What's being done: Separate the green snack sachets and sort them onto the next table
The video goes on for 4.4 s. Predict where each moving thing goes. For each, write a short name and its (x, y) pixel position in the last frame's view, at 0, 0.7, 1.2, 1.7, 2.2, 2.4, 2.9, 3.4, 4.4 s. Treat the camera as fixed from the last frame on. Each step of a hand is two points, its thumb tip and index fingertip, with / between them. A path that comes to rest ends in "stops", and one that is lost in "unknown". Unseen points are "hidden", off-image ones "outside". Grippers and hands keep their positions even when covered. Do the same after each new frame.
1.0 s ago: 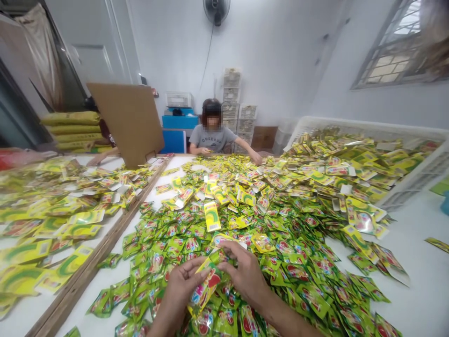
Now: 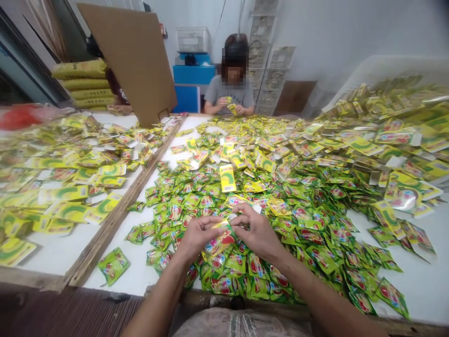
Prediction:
yellow snack carton: (243, 203) (243, 203) (232, 212) (221, 215) (225, 224) (228, 228) (223, 225) (223, 232) (214, 229)
left hand: (226, 230)/(225, 221) (222, 229)/(221, 232) (214, 207)/(208, 188) (224, 213)/(218, 209) (225, 221)/(223, 216) (228, 223)/(225, 220) (222, 223)/(219, 218) (226, 226)/(226, 220) (223, 220)/(221, 215)
right hand: (236, 227)/(234, 216) (229, 223)/(228, 210) (233, 221)/(231, 204) (247, 191)/(243, 187) (233, 213)/(234, 214) (240, 209)/(241, 206) (252, 207)/(249, 203) (235, 225)/(248, 229) (220, 215)/(219, 205)

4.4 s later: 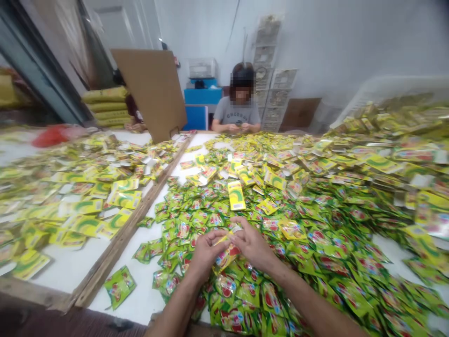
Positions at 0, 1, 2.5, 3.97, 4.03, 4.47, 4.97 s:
yellow snack carton: (236, 196) (228, 229) (226, 243) (228, 250) (226, 252) (224, 245) (134, 154)
left hand: (234, 242)/(232, 236) (230, 224)/(223, 219) (227, 237)/(223, 231) (233, 243)/(230, 235) (233, 244)/(230, 236) (234, 245)/(231, 233) (162, 186)/(151, 182)
right hand: (231, 236)/(229, 225) (269, 216)/(256, 204) (257, 212)/(257, 208) (242, 238)/(237, 236) (240, 240)/(236, 236) (230, 244)/(232, 227) (292, 236)/(291, 220)

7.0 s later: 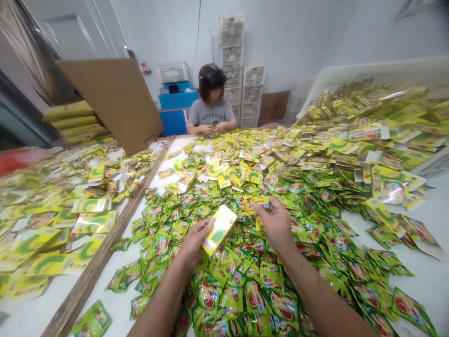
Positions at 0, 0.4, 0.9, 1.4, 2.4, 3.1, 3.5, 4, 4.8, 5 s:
yellow snack carton: (219, 229) (221, 237) (228, 250) (214, 238) (224, 262) (220, 265) (220, 264) hidden hidden hidden
yellow snack sachet: (254, 204) (237, 225) (235, 225) (248, 223) (238, 241) hidden hidden hidden hidden hidden
yellow snack sachet: hidden hidden hidden hidden hidden hidden hidden (264, 222) (224, 237) (222, 243)
left hand: (216, 224)/(220, 219) (223, 242)/(222, 231) (229, 261)/(228, 249) (221, 250)/(218, 236) (227, 262)/(231, 249) (224, 261)/(229, 247) (222, 256)/(227, 247) (113, 201)/(73, 200) (222, 234)/(219, 239) (221, 235)/(217, 240)
right hand: (251, 207)/(255, 206) (232, 226)/(234, 223) (232, 225)/(236, 224) (242, 221)/(247, 222) (236, 243)/(237, 242) (232, 242)/(234, 241) (219, 257)/(224, 264) (261, 231)/(262, 213) (242, 228)/(249, 220) (244, 223)/(253, 214)

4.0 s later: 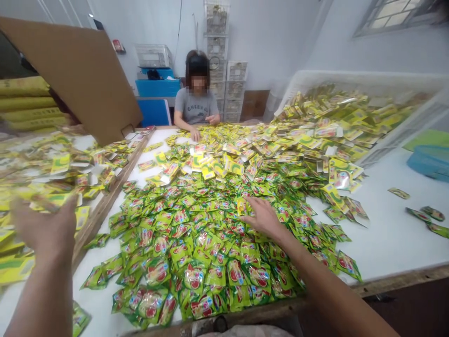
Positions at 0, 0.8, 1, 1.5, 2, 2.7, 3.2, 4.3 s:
yellow snack carton: hidden hidden hidden hidden (203, 161) (207, 214) (208, 235) (201, 233)
yellow snack sachet: (244, 207) (208, 223) (207, 229) (211, 230) (219, 216) (230, 200) hidden hidden
green snack sachet: hidden (225, 216) (231, 215) (222, 222) (228, 218) (246, 201) (224, 220) (223, 215)
left hand: (84, 195)/(28, 195) (207, 220)/(203, 225) (206, 221)/(202, 226) (216, 222)/(209, 219) (214, 165)/(209, 168) (205, 215)/(205, 215) (205, 229)/(216, 228) (211, 238)/(212, 229)
right hand: (241, 215)/(242, 199) (225, 212)/(231, 206) (227, 207)/(234, 199) (216, 218)/(219, 213) (226, 217)/(224, 217) (237, 198)/(238, 198) (214, 224)/(215, 223) (212, 218)/(219, 216)

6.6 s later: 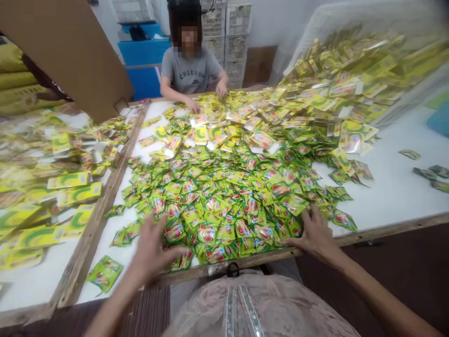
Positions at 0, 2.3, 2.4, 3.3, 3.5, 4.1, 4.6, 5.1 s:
handful of green sachets: hidden (202, 176) (201, 171) (182, 92) hidden hidden hidden hidden
pile of green sachets: (224, 211) (224, 183) (224, 179) (204, 151) (204, 151) (217, 188) (225, 189) (222, 181)
left hand: (177, 237)/(161, 209) (208, 188)/(188, 166) (208, 182)/(190, 164) (162, 52)/(159, 61) (164, 74)/(160, 82) (195, 237)/(177, 208) (213, 208)/(202, 187) (220, 215)/(223, 201)
right hand: (284, 235)/(297, 209) (212, 190)/(211, 155) (209, 185)/(210, 154) unknown

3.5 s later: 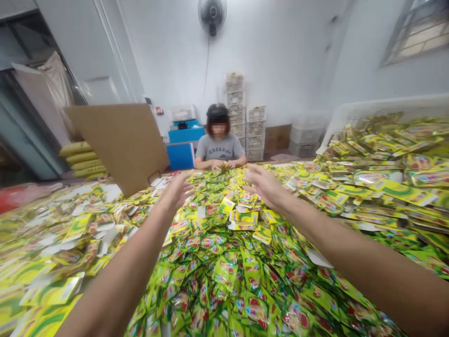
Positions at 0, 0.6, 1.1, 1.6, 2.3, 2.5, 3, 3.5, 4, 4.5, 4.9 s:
pile of green sachets: (239, 286) outside outside outside outside outside outside outside outside outside outside
left hand: (193, 171)/(188, 173) outside outside outside outside outside/(250, 298) outside/(263, 331) outside/(273, 333) (215, 308)/(213, 284) (226, 260)/(225, 247) (259, 271)/(245, 253)
right hand: (243, 172)/(240, 169) outside unknown

